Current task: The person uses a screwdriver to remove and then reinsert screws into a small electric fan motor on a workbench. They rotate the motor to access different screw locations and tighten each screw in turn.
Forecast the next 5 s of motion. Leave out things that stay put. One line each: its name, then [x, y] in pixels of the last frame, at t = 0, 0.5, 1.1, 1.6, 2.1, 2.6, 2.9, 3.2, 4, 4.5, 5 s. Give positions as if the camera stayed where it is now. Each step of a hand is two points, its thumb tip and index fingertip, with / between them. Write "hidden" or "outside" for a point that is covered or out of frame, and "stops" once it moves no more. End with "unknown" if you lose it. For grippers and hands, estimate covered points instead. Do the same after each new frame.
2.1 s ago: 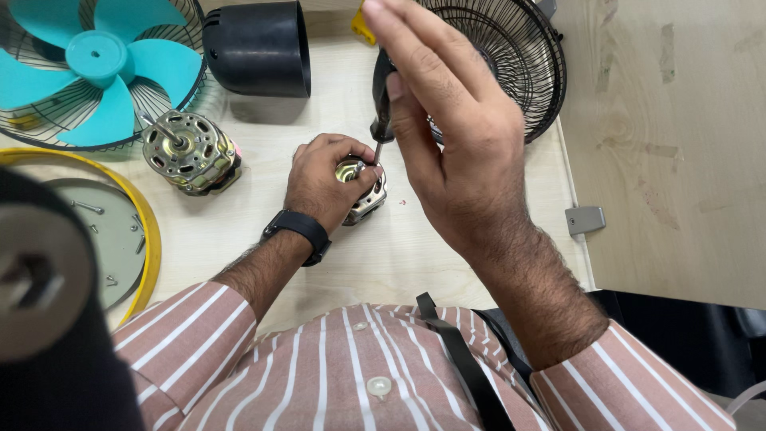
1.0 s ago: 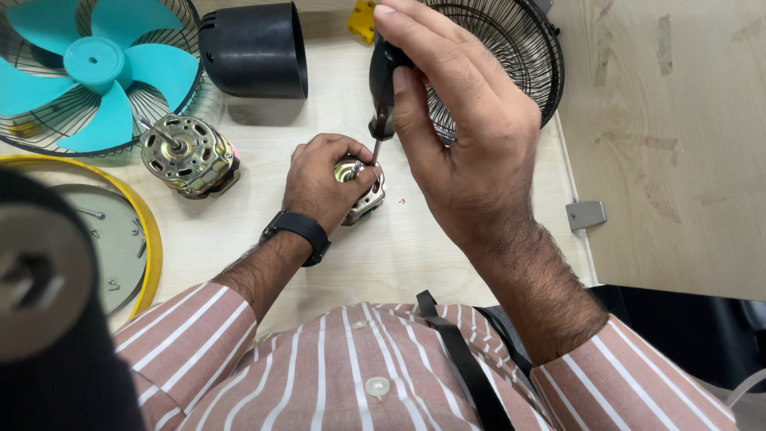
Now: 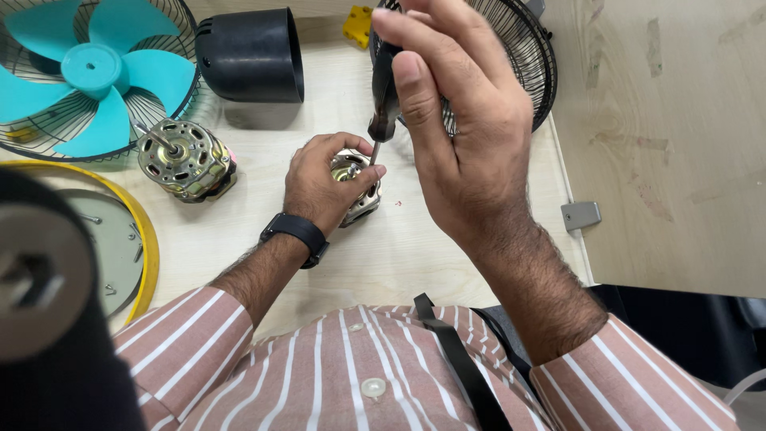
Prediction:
black-handled screwdriver: [382, 120] [384, 124] [390, 128] [393, 124] [385, 125] [379, 134] [384, 127] [386, 124] [385, 125] [367, 133] [385, 145]
left hand: [381, 173]/[368, 160] [379, 170]/[368, 157] [384, 207]/[354, 142] [376, 217]/[345, 142] [374, 221]/[351, 146] [371, 224]/[354, 146] [372, 223]/[355, 144] [372, 223]/[354, 145] [378, 215]/[340, 143] [335, 193]/[309, 175] [338, 191]/[322, 162]
right hand: [394, 66]/[385, 27] [397, 76]/[395, 37] [400, 80]/[411, 49] [409, 82]/[424, 43] [405, 76]/[403, 49] [381, 113]/[391, 74] [400, 101]/[392, 56] [400, 97]/[393, 45] [400, 109]/[393, 38] [375, 127]/[381, 66] [407, 165]/[412, 122]

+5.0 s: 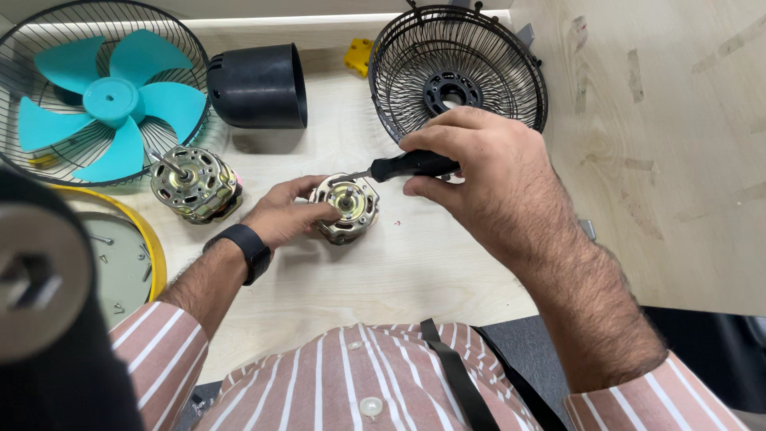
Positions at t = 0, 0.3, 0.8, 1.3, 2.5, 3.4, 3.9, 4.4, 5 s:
small metal fan motor: [347, 208] [315, 185] [300, 171] stops
black-handled screwdriver: [385, 169] [376, 184] [386, 198] [389, 217] [385, 216] stops
left hand: [342, 212]/[327, 183] [321, 194]/[301, 156] [314, 201]/[284, 157] [315, 196]/[272, 132] [312, 194]/[295, 136] [313, 196]/[297, 140] [314, 195]/[298, 140] [312, 194]/[296, 137] [312, 197]/[294, 135]
right hand: [407, 188]/[411, 147] [407, 215]/[406, 183] [404, 217]/[412, 201] [399, 233]/[408, 224] [395, 229]/[404, 223] [394, 245]/[410, 222] [397, 245]/[411, 226] [397, 250]/[410, 226] [396, 238]/[409, 226]

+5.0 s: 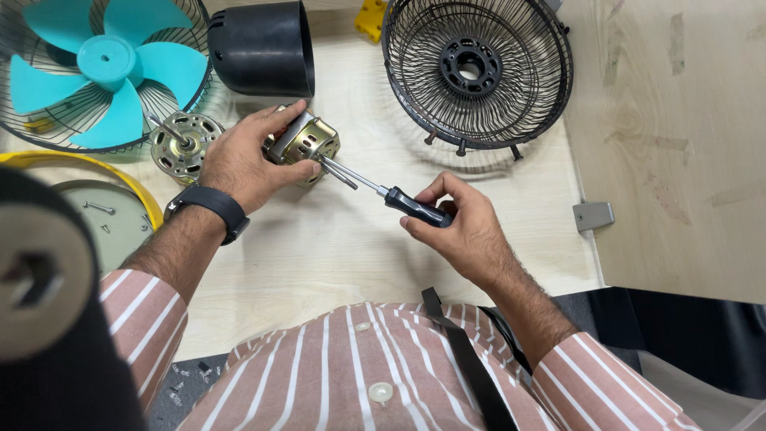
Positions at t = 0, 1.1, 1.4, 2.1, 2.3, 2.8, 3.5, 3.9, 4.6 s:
right hand: [406, 219]/[420, 206] [400, 218]/[412, 204] [411, 193]/[409, 199] [397, 226]/[412, 204] [400, 211]/[411, 206] [411, 217]/[421, 194] [409, 213]/[419, 198] [408, 198]/[407, 207] [409, 196]/[405, 210]

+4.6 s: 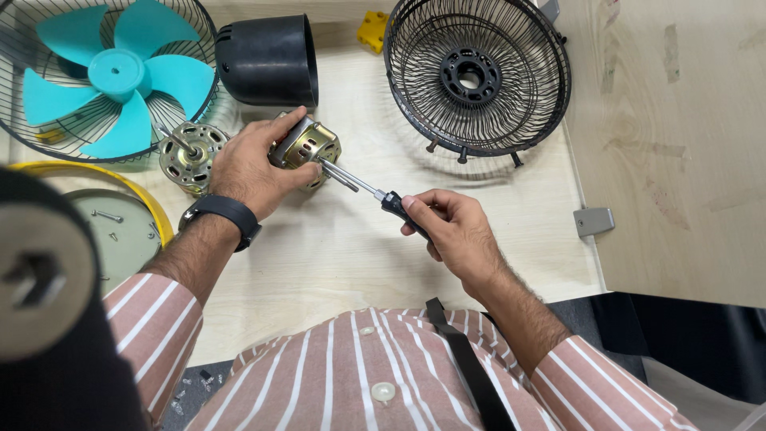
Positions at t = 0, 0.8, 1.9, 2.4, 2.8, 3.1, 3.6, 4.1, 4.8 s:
right hand: [409, 202]/[406, 216] [397, 220]/[411, 206] [402, 211]/[408, 210] [401, 218]/[414, 207] [400, 211]/[416, 203] [404, 217]/[421, 208] [404, 229]/[414, 195] [411, 200]/[410, 209] [419, 184]/[419, 204]

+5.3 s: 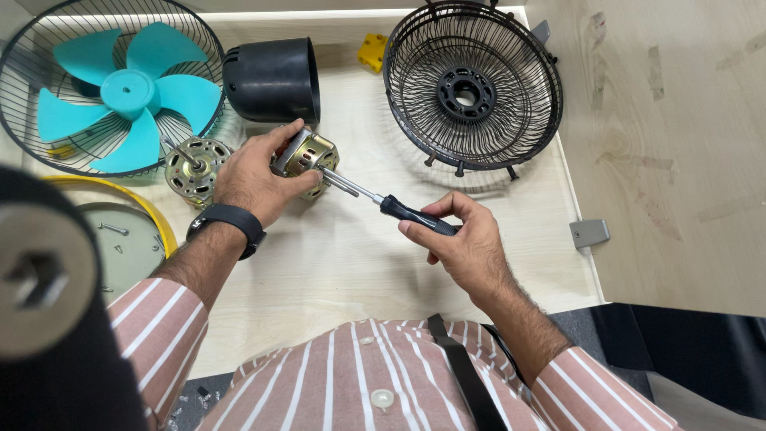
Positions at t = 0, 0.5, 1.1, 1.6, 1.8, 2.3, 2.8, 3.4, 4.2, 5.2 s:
black-handled screwdriver: [389, 205] [388, 203] [389, 200] [382, 210] [383, 210] [385, 209] [386, 207] [383, 211] stops
left hand: [321, 180]/[300, 126] [319, 179]/[299, 126] [319, 176]/[298, 125] [321, 180]/[300, 125] [320, 180]/[299, 128] [321, 182]/[300, 128] [319, 180]/[299, 126] [316, 175]/[300, 125] [320, 189]/[306, 122] [312, 195]/[300, 127]
right hand: [406, 230]/[424, 223] [404, 236]/[423, 213] [408, 218]/[422, 212] [403, 215]/[406, 223] [393, 231]/[410, 221] [393, 232]/[407, 218] [403, 205]/[402, 210] [393, 219]/[400, 230] [383, 238]/[398, 228] [384, 229]/[400, 223]

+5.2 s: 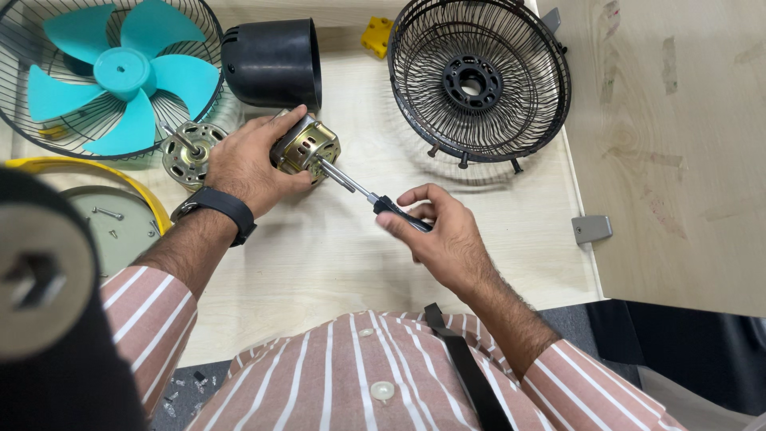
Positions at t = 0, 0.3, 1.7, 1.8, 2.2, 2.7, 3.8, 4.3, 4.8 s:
small metal fan motor: [306, 147] [305, 146] [323, 158] [330, 163] [320, 182] [310, 187] [326, 189] stops
black-handled screwdriver: [381, 204] [384, 201] [396, 195] [395, 192] [398, 176] [398, 184] [406, 179] [399, 177] [398, 174]
left hand: [312, 183]/[301, 112] [312, 182]/[301, 113] [327, 161]/[299, 119] [325, 162]/[299, 133] [307, 182]/[293, 161] [285, 177]/[283, 173] [118, 282]/[93, 282] [109, 274]/[97, 282] [81, 304]/[103, 272]
right hand: [386, 219]/[401, 214] [402, 204]/[404, 225] [392, 211]/[414, 237] [393, 210]/[413, 240] [395, 195]/[412, 223] [395, 201]/[411, 227] [401, 193]/[407, 225] [395, 192]/[402, 223] [393, 190]/[402, 220]

